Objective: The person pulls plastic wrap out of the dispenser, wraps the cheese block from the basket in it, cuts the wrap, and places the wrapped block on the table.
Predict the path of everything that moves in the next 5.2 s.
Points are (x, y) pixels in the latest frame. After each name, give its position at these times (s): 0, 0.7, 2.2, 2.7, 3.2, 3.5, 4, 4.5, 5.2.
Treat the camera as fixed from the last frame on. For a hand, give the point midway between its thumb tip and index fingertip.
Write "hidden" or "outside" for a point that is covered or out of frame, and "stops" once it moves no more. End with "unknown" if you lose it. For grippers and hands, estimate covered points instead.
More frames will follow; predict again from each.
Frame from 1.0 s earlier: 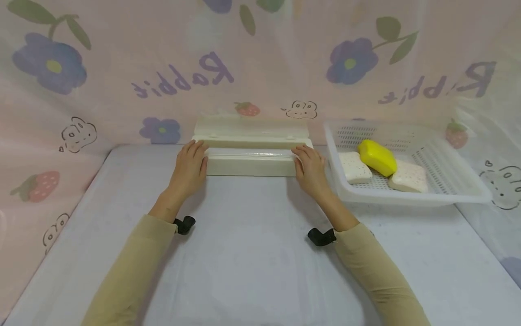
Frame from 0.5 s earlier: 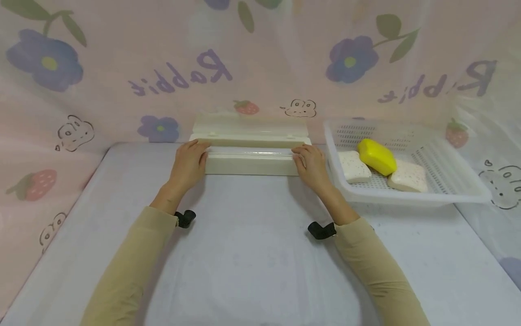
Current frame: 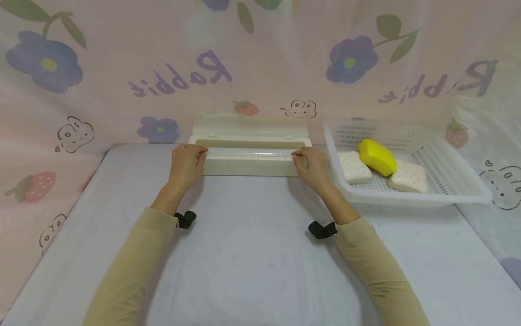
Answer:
clear plastic wrap: (250, 153) (249, 154) (250, 151) (250, 149) (250, 147) (251, 146) (252, 141) (251, 134) (252, 125)
left hand: (207, 152) (205, 151) (201, 138) (201, 135) (200, 131) (199, 127) (197, 118) (192, 106) (185, 86)
right hand: (296, 156) (296, 154) (301, 139) (303, 135) (306, 131) (308, 126) (311, 119) (315, 108) (321, 91)

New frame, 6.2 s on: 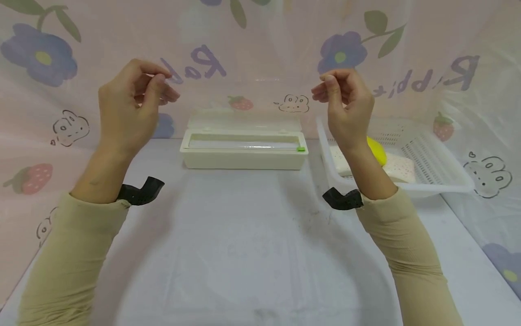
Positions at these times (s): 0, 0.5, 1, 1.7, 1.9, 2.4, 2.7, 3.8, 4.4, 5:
clear plastic wrap: (245, 113) (242, 120) (237, 127) (243, 162) (244, 169) (246, 186) (244, 193) (244, 204) stops
left hand: (165, 73) (154, 90) (137, 96) (175, 177) (181, 191) (178, 217) (174, 228) (180, 253) (187, 267) (190, 263)
right hand: (326, 75) (333, 93) (321, 105) (313, 160) (312, 174) (317, 198) (310, 223) (312, 247) (305, 258) (302, 261)

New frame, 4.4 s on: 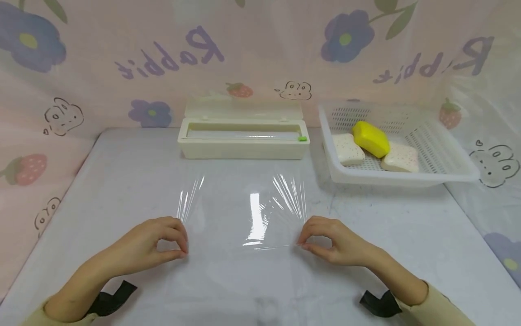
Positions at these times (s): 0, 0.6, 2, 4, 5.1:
left hand: (186, 259) (189, 255) (186, 251) (190, 246) (190, 247)

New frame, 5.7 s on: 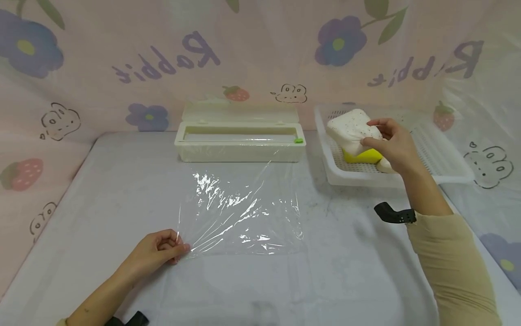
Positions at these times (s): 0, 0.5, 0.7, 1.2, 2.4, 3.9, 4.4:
clear plastic wrap: (241, 203) (241, 203) (240, 203) (240, 203) (241, 203) (241, 199) (241, 192)
white speckled cheese block: (354, 131) (309, 150) (286, 164) (251, 197) (244, 212) stops
left hand: (186, 250) (186, 250) (186, 250) (186, 249) (185, 251) (184, 251) (182, 232)
right hand: (367, 131) (325, 153) (303, 166) (265, 195) (257, 211) (304, 244) (302, 224)

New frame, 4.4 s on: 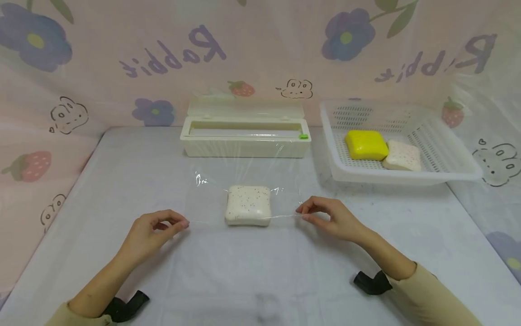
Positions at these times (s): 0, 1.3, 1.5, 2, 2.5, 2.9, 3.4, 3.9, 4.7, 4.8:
clear plastic wrap: (246, 187) (246, 188) (246, 189) (246, 188) (246, 187) (247, 186) (246, 178) (247, 171) (247, 166) (248, 165)
white speckled cheese block: (248, 206) (248, 206) (248, 206) (248, 205) (248, 204) (248, 204) (248, 192) (249, 177) (248, 168) (248, 167)
left hand: (188, 226) (192, 209) (215, 223) (237, 228) (236, 224) (237, 216) (236, 193) (235, 168) (233, 156) (231, 156)
right hand: (307, 220) (292, 211) (275, 225) (259, 230) (262, 221) (263, 215) (265, 190) (266, 168) stops

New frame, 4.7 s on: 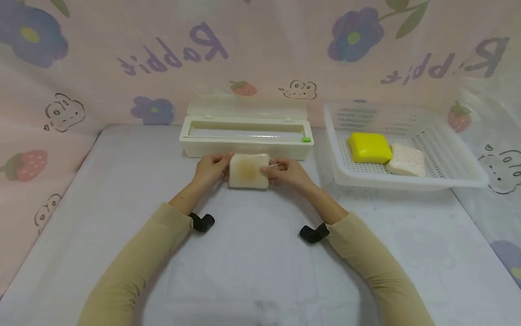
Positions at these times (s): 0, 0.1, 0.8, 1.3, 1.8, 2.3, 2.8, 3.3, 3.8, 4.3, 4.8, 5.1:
white speckled cheese block: (249, 171) (250, 170) (250, 170) (251, 168) (259, 165) stops
left hand: (233, 157) (231, 157) (209, 165) (204, 160) (185, 150) (203, 128) (240, 119) (291, 128) (309, 136) (309, 139) (306, 139) (304, 138)
right hand: (267, 166) (269, 167) (289, 160) (291, 160) (307, 151) (306, 139) stops

